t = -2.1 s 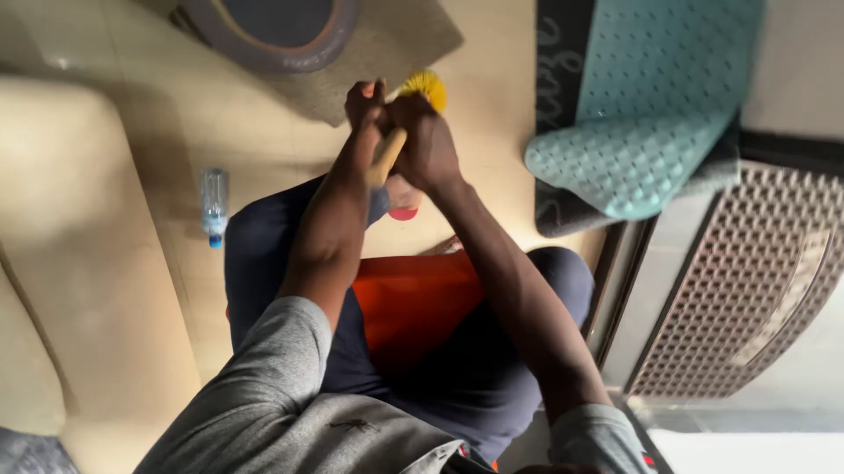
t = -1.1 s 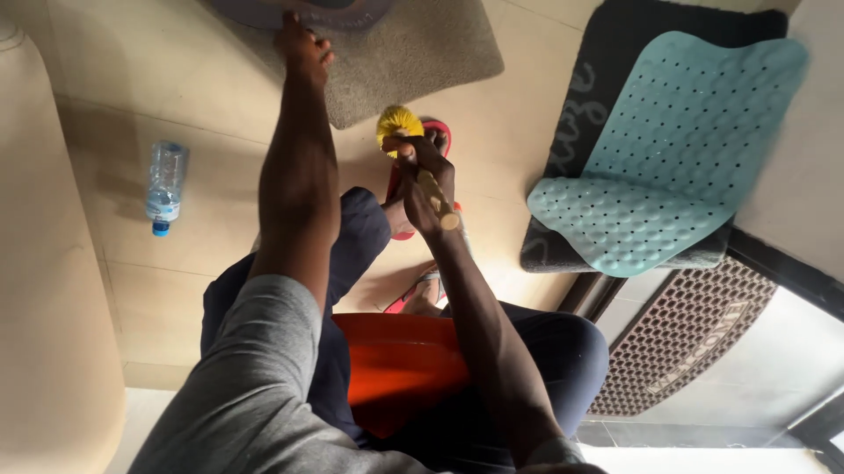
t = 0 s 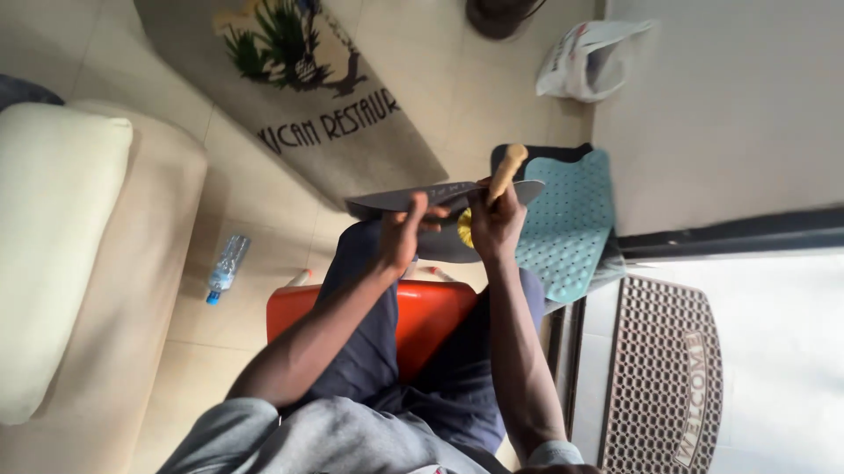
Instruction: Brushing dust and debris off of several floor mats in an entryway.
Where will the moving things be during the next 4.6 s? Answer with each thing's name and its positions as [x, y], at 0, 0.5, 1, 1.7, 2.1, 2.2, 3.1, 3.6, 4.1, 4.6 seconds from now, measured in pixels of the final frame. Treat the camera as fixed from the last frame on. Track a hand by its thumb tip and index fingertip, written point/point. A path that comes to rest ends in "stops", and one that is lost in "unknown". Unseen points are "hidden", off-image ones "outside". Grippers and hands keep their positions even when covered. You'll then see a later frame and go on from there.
yellow-bristled brush with wooden handle: [491, 198] [498, 234] [604, 284] [612, 303] [475, 267] [479, 270] [532, 261] [547, 245] [539, 261] [526, 267]
grey and lilac LIVING SIMPLE mat: [442, 213] [437, 205] [472, 243] [481, 343] [482, 320] [473, 325] [492, 350] [485, 372] [482, 352] [489, 331]
left hand: [412, 198]/[440, 204] [343, 166]/[400, 178] [387, 218]/[381, 198] [363, 244]/[367, 241] [370, 259]/[362, 262] [360, 252]/[352, 255] [424, 240]/[411, 237] [368, 240]/[368, 236] [428, 243]/[414, 217] [442, 253]/[427, 224]
right hand: [478, 194]/[485, 184] [463, 229]/[473, 221] [568, 287]/[567, 279] [603, 285]/[597, 276] [462, 263]/[453, 253] [466, 263]/[458, 253] [524, 270]/[520, 239] [537, 246]/[529, 229] [538, 268]/[527, 264] [515, 263]/[511, 260]

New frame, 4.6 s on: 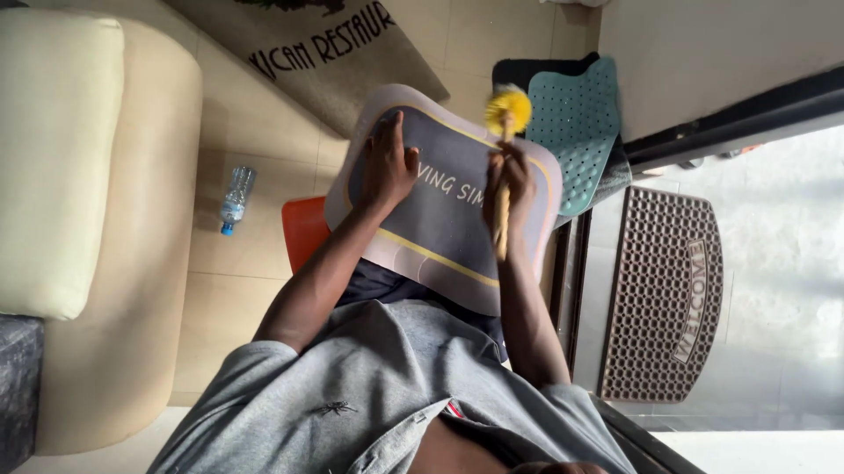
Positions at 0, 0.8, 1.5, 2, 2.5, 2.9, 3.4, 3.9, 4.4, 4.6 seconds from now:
yellow-bristled brush with wooden handle: [505, 166] [516, 189] [515, 179] [513, 179] [489, 220] [452, 227] [438, 227] [440, 228] [456, 214] [422, 222]
left hand: [413, 150]/[397, 112] [399, 143]/[401, 119] [407, 123]/[387, 89] [417, 116]/[398, 74] [393, 142]/[390, 122] [359, 140]/[358, 127] [360, 142]/[362, 132] [368, 150]/[340, 119] [375, 148]/[335, 120] [376, 151]/[350, 124]
right hand: [494, 160]/[490, 157] [523, 186]/[507, 177] [535, 185]/[517, 167] [535, 185]/[516, 164] [493, 224]/[475, 223] [444, 216]/[443, 224] [432, 215]/[433, 219] [430, 223]/[427, 222] [441, 209]/[441, 206] [413, 223]/[412, 218]

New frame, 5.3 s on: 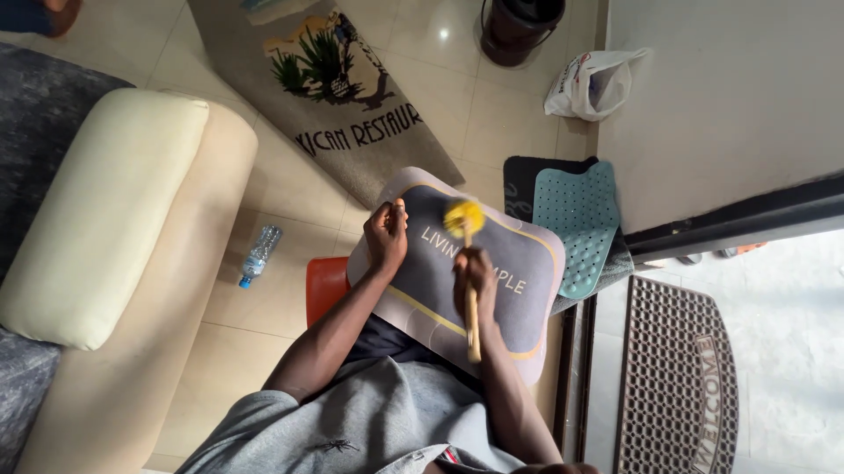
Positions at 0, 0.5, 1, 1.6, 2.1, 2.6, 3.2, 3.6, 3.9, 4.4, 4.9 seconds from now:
yellow-bristled brush with wooden handle: [470, 273] [457, 272] [443, 283] [439, 282] [428, 281] [460, 263] [469, 262] [449, 275] [473, 265] [466, 259] [463, 258]
left hand: [400, 204]/[402, 219] [402, 204]/[402, 204] [408, 210]/[403, 199] [448, 246]/[447, 217] [446, 238]/[447, 226] [427, 234]/[437, 220] [419, 223]/[414, 205] [414, 224]/[419, 211] [418, 224]/[425, 213] [428, 227]/[417, 238] [420, 222]/[421, 212]
right hand: [459, 256]/[457, 266] [446, 259]/[449, 266] [433, 275]/[435, 281] [415, 282]/[423, 267] [390, 334]/[416, 332] [424, 310]/[439, 312] [440, 287]/[449, 296] [423, 314]/[436, 320] [448, 302]/[453, 304] [430, 282]/[446, 294] [430, 274]/[445, 290]

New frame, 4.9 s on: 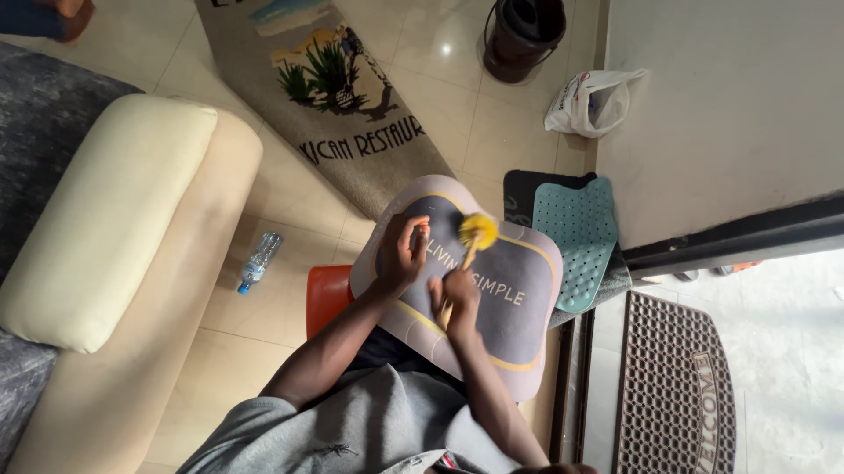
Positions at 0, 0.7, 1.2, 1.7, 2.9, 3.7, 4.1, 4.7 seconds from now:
yellow-bristled brush with wooden handle: [466, 265] [495, 236] [528, 247] [535, 250] [462, 256] [471, 260] [481, 262] [464, 259]
left hand: [423, 228]/[425, 218] [426, 228]/[425, 212] [448, 247]/[444, 226] [441, 241]/[417, 208] [431, 242]/[405, 204] [425, 249]/[396, 209] [419, 245]/[409, 211] [413, 244]/[404, 207]
right hand: [433, 279]/[447, 295] [483, 227]/[486, 244] [510, 235]/[515, 252] [536, 238]/[532, 256] [455, 278]/[454, 276] [547, 263]/[525, 269] [548, 263]/[579, 263] [479, 285]/[477, 281]

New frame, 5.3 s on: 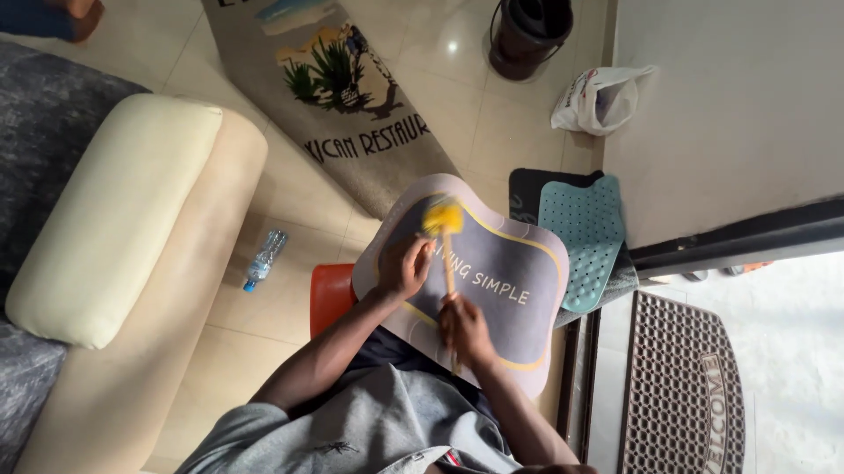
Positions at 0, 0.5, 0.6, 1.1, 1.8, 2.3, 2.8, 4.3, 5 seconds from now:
yellow-bristled brush with wooden handle: [450, 276] [442, 301] [444, 283] [443, 277] [469, 253] [496, 256] [444, 262] [453, 238] [465, 244]
grey and lilac LIVING SIMPLE mat: [463, 282] [465, 290] [462, 288] [462, 285] [459, 278] [463, 282] [458, 281] [442, 273] [444, 270]
left hand: [428, 247]/[430, 247] [409, 235]/[401, 219] [402, 229]/[394, 214] [404, 227]/[398, 216] [415, 228]/[411, 221] [425, 233]/[410, 216] [380, 223]/[384, 225] [378, 185]/[381, 179] [375, 174]/[380, 169]
right hand: [453, 297]/[443, 306] [433, 304]/[421, 308] [434, 285]/[424, 290] [442, 284]/[435, 295] [464, 258]/[453, 263] [483, 258]/[479, 264] [447, 284]/[439, 269] [452, 245]/[452, 227] [473, 261]/[477, 240]

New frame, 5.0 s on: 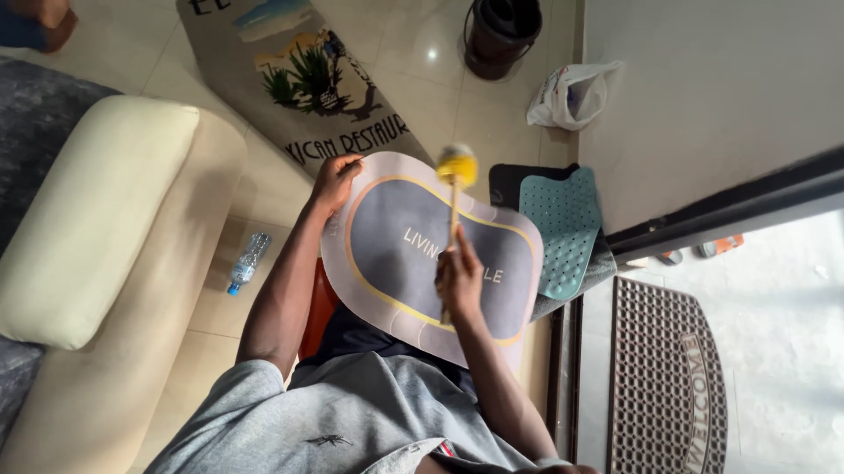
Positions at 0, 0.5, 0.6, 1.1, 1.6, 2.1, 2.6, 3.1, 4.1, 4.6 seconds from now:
yellow-bristled brush with wooden handle: [452, 232] [452, 232] [420, 253] [394, 251] [387, 242] [378, 252] [391, 243] [387, 258] [371, 283] [371, 284]
left hand: [362, 165]/[368, 161] [351, 178]/[363, 164] [351, 190]/[364, 167] [343, 184]/[347, 181] [342, 180]/[346, 177] [334, 175]/[344, 174] [334, 175]/[344, 181] [330, 242]/[338, 209] [317, 230]/[326, 206] [320, 234]/[325, 211]
right hand: [461, 248]/[464, 228] [456, 256]/[460, 234] [434, 276]/[432, 249] [413, 271]/[408, 259] [401, 260]/[401, 235] [386, 270]/[389, 239] [392, 263]/[393, 236] [389, 272]/[383, 250] [386, 294]/[381, 260] [381, 297]/[378, 265]

